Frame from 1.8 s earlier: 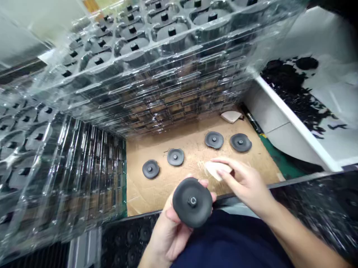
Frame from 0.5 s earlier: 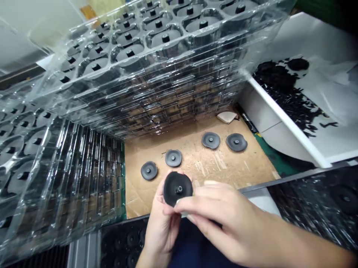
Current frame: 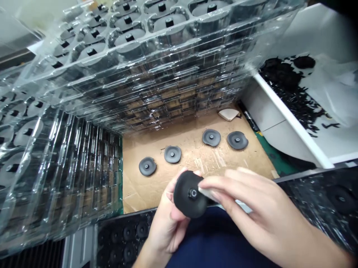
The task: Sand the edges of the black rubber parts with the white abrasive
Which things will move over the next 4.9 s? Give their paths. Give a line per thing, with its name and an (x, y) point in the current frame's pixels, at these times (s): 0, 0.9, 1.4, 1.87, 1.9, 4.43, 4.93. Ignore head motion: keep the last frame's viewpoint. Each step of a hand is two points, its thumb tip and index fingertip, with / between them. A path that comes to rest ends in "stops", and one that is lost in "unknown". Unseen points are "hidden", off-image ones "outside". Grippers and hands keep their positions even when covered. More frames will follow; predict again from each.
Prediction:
black rubber disc: (191, 194) (185, 207) (176, 197) (180, 207) (181, 201) (185, 215) (191, 219)
white triangular abrasive pad: (209, 194) (196, 174) (198, 164) (168, 190) (168, 183) hidden (185, 196)
left hand: (187, 192)/(184, 170) (167, 209)/(195, 185) (156, 198)/(181, 172) (166, 209)/(179, 174) (167, 209)/(179, 173) (180, 217)/(198, 190) unknown
right hand: (214, 194)/(196, 193) (202, 172)/(194, 167) (199, 167)/(194, 160) (191, 182)/(175, 176) (190, 185)/(174, 180) (205, 182)/(196, 185) (181, 206)/(174, 212)

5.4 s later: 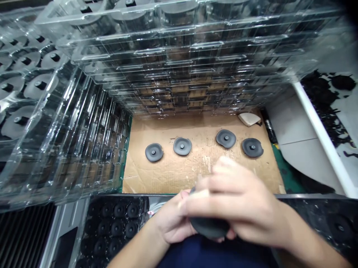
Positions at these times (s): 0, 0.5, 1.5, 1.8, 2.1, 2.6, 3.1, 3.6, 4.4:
black rubber disc: (208, 219) (204, 194) (199, 197) (204, 214) (198, 200) (203, 200) (195, 186) (188, 178) (184, 176)
white triangular abrasive pad: (211, 179) (215, 170) (197, 179) (191, 193) (197, 190) (203, 187) (226, 191) (210, 188) (187, 188)
left hand: (196, 186)/(214, 195) (198, 195)/(212, 175) (204, 195)/(211, 185) (203, 192)/(214, 190) (194, 199)/(212, 183) (207, 195)/(219, 188) (190, 201)/(194, 166) (192, 183)/(185, 158) (193, 181)/(187, 157)
right hand: (209, 207)/(187, 214) (219, 173)/(210, 168) (205, 192)/(187, 200) (204, 188)/(188, 197) (208, 176)/(199, 174) (217, 189)/(194, 197) (225, 195)/(211, 186) (215, 180)/(202, 177) (189, 189)/(171, 189)

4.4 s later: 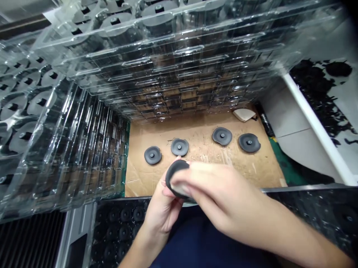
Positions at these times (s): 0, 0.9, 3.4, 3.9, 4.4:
black rubber disc: (178, 177) (205, 212) hidden hidden hidden
white triangular abrasive pad: (181, 188) (191, 188) (197, 166) stops
left hand: (185, 181)/(180, 158) (193, 185)/(218, 199) outside (161, 205)/(166, 197) (177, 185)/(177, 197)
right hand: (179, 189)/(163, 190) (201, 188)/(184, 193) (177, 210)/(180, 208) (246, 135)/(250, 129) outside

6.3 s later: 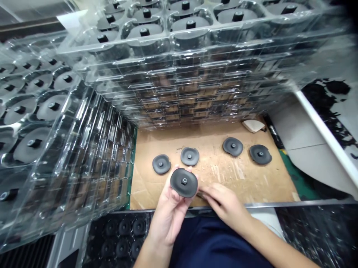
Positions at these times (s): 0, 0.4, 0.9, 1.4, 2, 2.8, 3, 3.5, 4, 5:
white triangular abrasive pad: (212, 194) (215, 216) (255, 192) (239, 192) (246, 219) (225, 189) (210, 202) (248, 221) (232, 226) (238, 225)
black rubber disc: (184, 182) (213, 196) (283, 224) (287, 230) (252, 210) (230, 197) (233, 194) (250, 219) (248, 222) (247, 202)
left hand: (176, 189)/(177, 167) (214, 198)/(202, 171) (253, 213)/(237, 184) (256, 226)/(245, 198) (234, 211)/(223, 182) (203, 199)/(208, 176) (218, 205)/(206, 172) (229, 226)/(213, 180) (243, 224)/(238, 211) (234, 208)/(214, 173)
right hand: (208, 191)/(200, 187) (218, 210)/(200, 202) (293, 225)/(263, 212) (281, 201)/(252, 199) (282, 214)/(258, 210) (228, 186)/(219, 183) (243, 215)/(222, 200) (257, 222)/(236, 218) (257, 222)/(228, 230) (240, 219)/(222, 221)

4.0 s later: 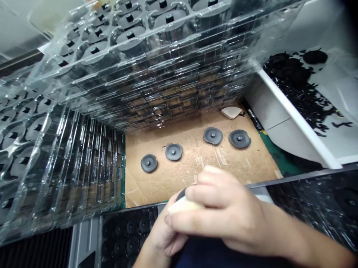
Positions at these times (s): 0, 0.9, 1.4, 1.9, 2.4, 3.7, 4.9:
white triangular abrasive pad: (185, 206) (194, 204) (192, 173) (180, 166) (197, 163) (173, 169) (185, 178)
black rubber disc: (182, 198) (184, 184) (193, 197) (178, 201) (159, 181) (158, 186) (164, 188)
left hand: (196, 203)/(198, 194) (189, 191)/(183, 165) (186, 197)/(191, 174) (163, 208)/(186, 179) (149, 185)/(161, 168) (149, 186)/(158, 168) (167, 193)/(162, 168)
right hand: (192, 198)/(180, 209) (189, 199)/(174, 202) (209, 183)/(190, 183) (186, 167)/(173, 166) (197, 169)/(194, 161) (180, 182)/(164, 183) (188, 196)/(172, 192)

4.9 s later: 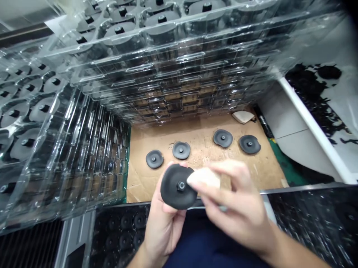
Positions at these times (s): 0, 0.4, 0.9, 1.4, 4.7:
white triangular abrasive pad: (205, 179) (200, 192) (198, 193) (213, 171) (184, 172)
black rubber disc: (180, 186) (177, 183) (176, 182) (173, 173) (195, 188)
left hand: (185, 192)/(176, 165) (189, 192)/(165, 166) (184, 189)/(157, 168) (172, 179)/(160, 159) (198, 188)/(192, 171)
right hand: (208, 197)/(192, 192) (205, 203)/(188, 196) (202, 198)/(188, 192) (213, 167)/(206, 165) (213, 174)/(188, 176)

